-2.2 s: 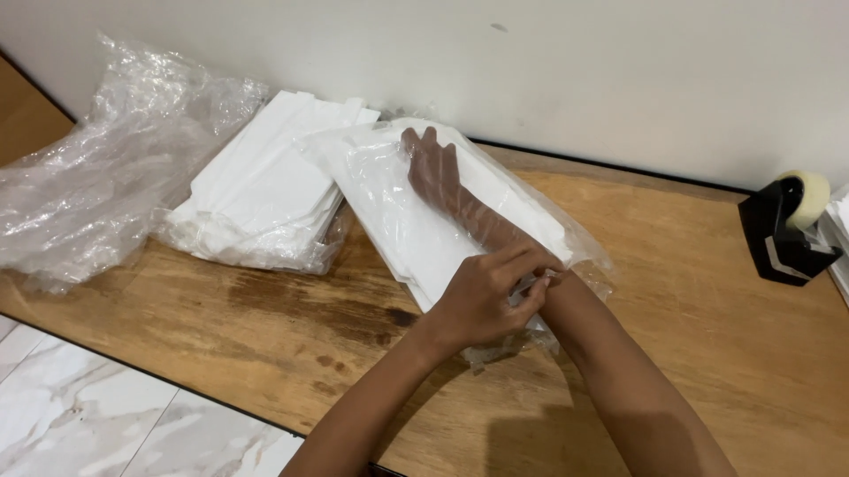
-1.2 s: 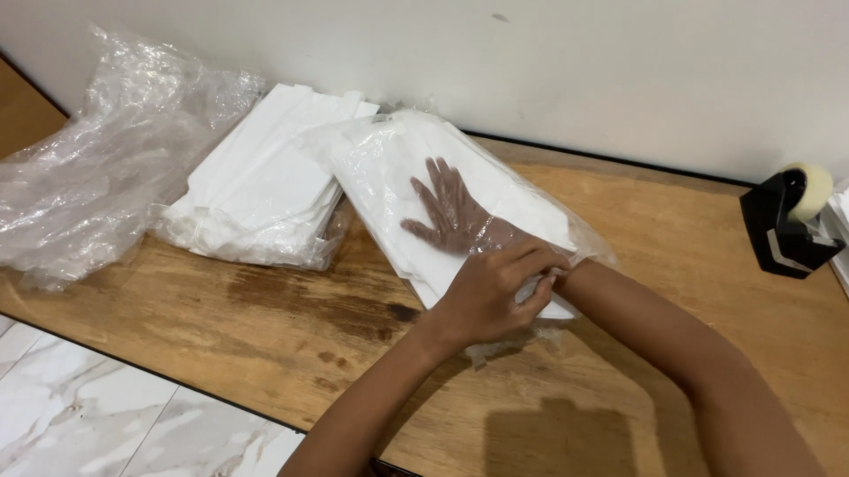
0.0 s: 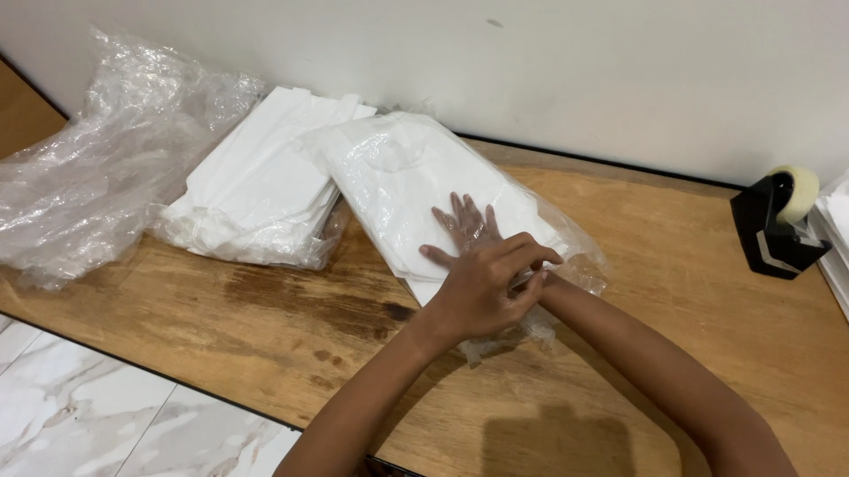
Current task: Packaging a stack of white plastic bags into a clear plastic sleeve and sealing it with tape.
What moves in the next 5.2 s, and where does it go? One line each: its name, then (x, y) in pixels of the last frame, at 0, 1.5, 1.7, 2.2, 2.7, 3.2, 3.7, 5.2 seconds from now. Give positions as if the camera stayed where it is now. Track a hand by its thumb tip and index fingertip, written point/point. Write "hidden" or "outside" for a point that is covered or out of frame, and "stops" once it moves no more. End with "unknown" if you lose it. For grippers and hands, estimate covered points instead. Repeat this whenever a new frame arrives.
stack of white bags in a clear plastic sleeve: (435, 212) (439, 212) (441, 213) (469, 225) (574, 248) (616, 259) (592, 258) (592, 253)
left hand: (539, 276)/(559, 265) (479, 351)/(472, 324) (470, 342)/(465, 324) (436, 342)/(448, 325) (517, 350)/(525, 340) (538, 369)/(537, 360) (519, 390)/(541, 353) (557, 385)/(553, 371)
right hand: (419, 258)/(428, 206) (572, 294)/(555, 283) (569, 298)/(556, 290) (572, 341)/(553, 334) (646, 400)/(625, 392) (677, 419)/(648, 387) (653, 433)/(642, 395) (640, 425)/(622, 396)

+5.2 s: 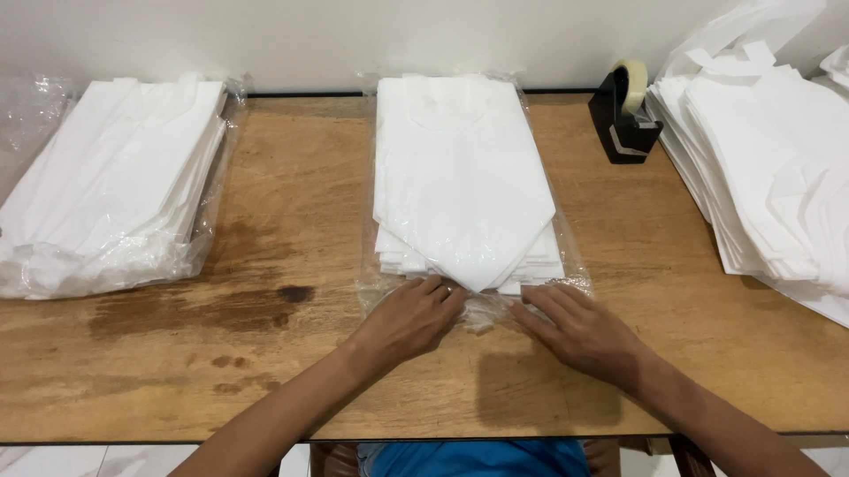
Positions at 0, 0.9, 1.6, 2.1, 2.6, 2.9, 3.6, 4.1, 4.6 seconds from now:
black tape dispenser: (624, 115) (624, 115) (624, 115) (624, 115) (624, 115) (624, 115) (624, 115) (618, 122) (593, 146)
left hand: (456, 316)/(452, 304) (452, 270)/(441, 276) (453, 304)/(430, 268) (403, 260)/(392, 267) (409, 240)/(373, 248) (482, 311)/(489, 292) (523, 290)/(527, 258) stops
right hand: (532, 327)/(513, 307) (554, 270)/(549, 264) (544, 244)/(541, 237) (544, 245)/(541, 243) (542, 236)/(552, 246) (542, 236)/(551, 247) (607, 160)/(671, 144) (592, 155)/(643, 143) (602, 146)/(615, 156)

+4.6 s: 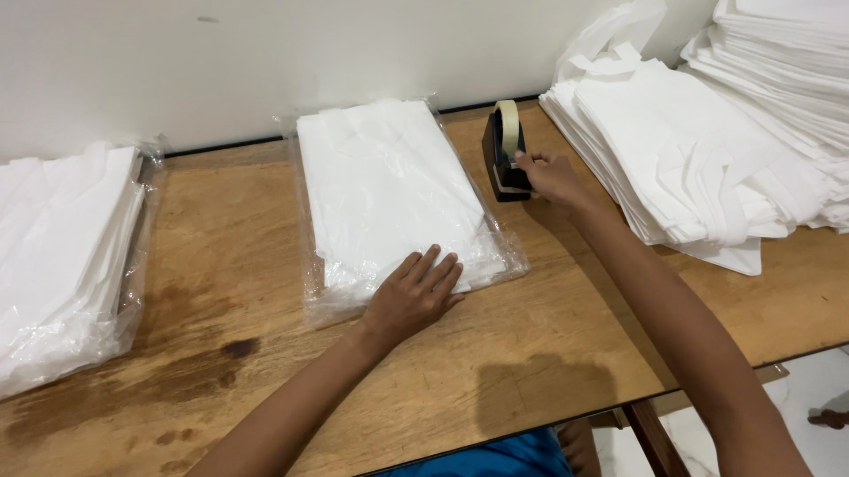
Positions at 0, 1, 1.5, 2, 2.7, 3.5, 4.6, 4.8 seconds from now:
black tape dispenser: (505, 154) (500, 155) (500, 153) (494, 156) (491, 158) (485, 156) stops
right hand: (512, 153)/(527, 159) (530, 154)/(532, 157) (535, 165)/(536, 167) (537, 172)/(542, 178) (523, 176)/(532, 186) (529, 203)/(528, 198) (470, 238)/(441, 209) (463, 243)/(447, 201)

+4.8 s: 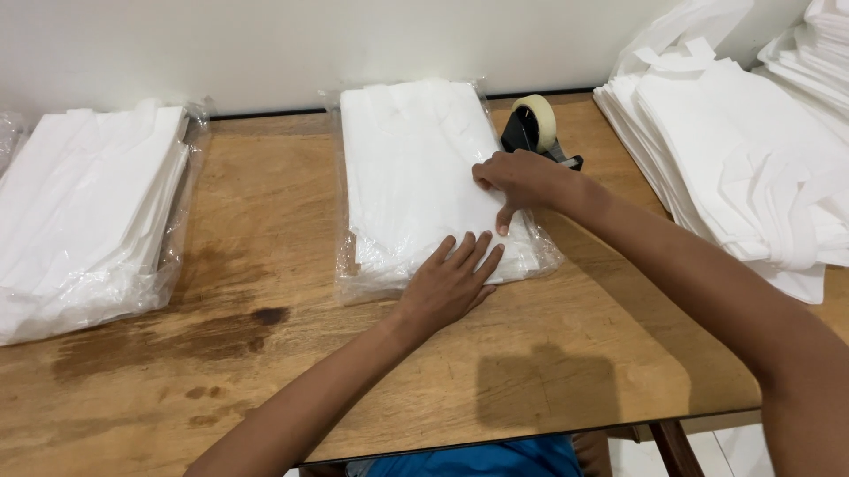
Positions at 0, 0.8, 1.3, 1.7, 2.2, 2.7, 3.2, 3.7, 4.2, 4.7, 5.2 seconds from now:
left hand: (496, 288)/(501, 248) (494, 289)/(501, 250) (494, 280)/(490, 264) (486, 336)/(482, 325) (374, 282)/(367, 250) (371, 266)/(368, 260) (373, 260)/(371, 261) stops
right hand: (500, 236)/(487, 191) (496, 235)/(503, 190) (388, 281)/(389, 255) (376, 265)/(375, 263) (387, 267)/(390, 254) (550, 178)/(592, 146) (530, 182)/(560, 164) (562, 154)/(566, 158) (558, 160)/(564, 169) (564, 167)/(568, 173) (560, 173)/(561, 181)

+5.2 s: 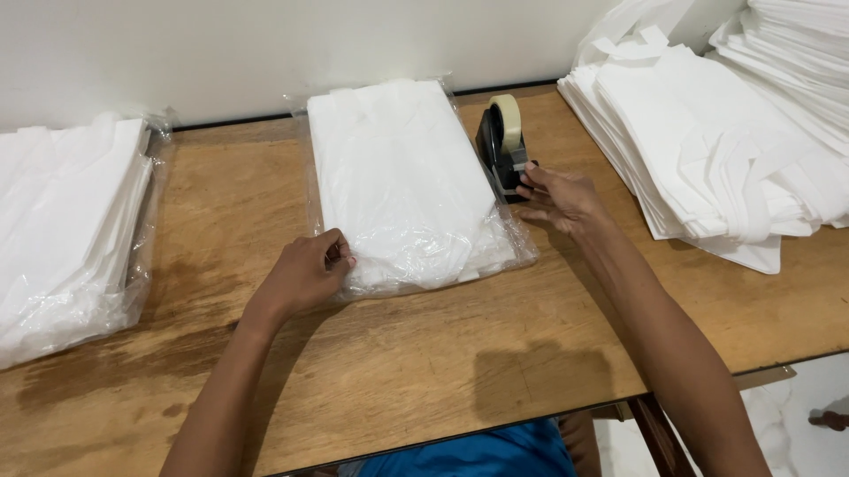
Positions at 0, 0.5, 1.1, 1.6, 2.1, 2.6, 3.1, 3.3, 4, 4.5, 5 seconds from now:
stack of white bags in a clear plastic sleeve: (402, 183) (402, 184) (402, 185) (401, 184) (395, 186) (393, 184) (397, 184) (397, 184) (396, 185) (399, 185) (401, 205)
left hand: (348, 270)/(348, 268) (348, 271)/(348, 269) (348, 271)/(347, 268) (348, 270)/(348, 268) (342, 266)/(343, 261) (341, 255)/(346, 256) (348, 256)/(335, 249) (347, 257)/(335, 250) (349, 260)/(337, 248) (354, 226)/(322, 219) (329, 222)/(324, 219)
right hand: (526, 166)/(528, 173) (525, 169)/(524, 176) (515, 176)/(519, 180) (519, 193)/(525, 185) (429, 240)/(413, 243) (353, 248)/(349, 245) (367, 253)/(336, 223) (364, 255)/(340, 209) (366, 242)/(365, 167) (464, 200)/(494, 186) (458, 213)/(475, 213)

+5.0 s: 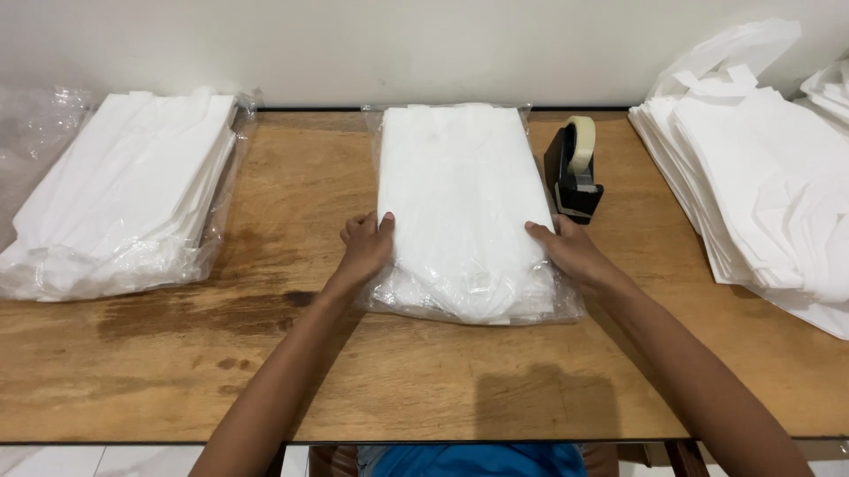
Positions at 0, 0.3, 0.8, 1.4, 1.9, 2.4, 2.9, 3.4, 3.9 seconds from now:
stack of white bags in a clear plastic sleeve: (462, 209) (465, 217) (367, 177) (104, 153) (132, 173) (95, 163) (95, 161) (112, 171) (111, 171)
left hand: (392, 215)/(385, 212) (391, 208)/(393, 207) (284, 164)/(261, 145) outside outside (40, 241)/outside (4, 221)/outside (78, 206)/(52, 201) (88, 199)/(55, 169)
right hand: (518, 224)/(532, 228) (516, 212)/(519, 237) (414, 185)/(414, 201) (147, 170)/(180, 155) (182, 163)/(241, 178) (151, 143)/(178, 116) (133, 108)/(156, 87) (125, 150)/(135, 126) (124, 148)/(129, 117)

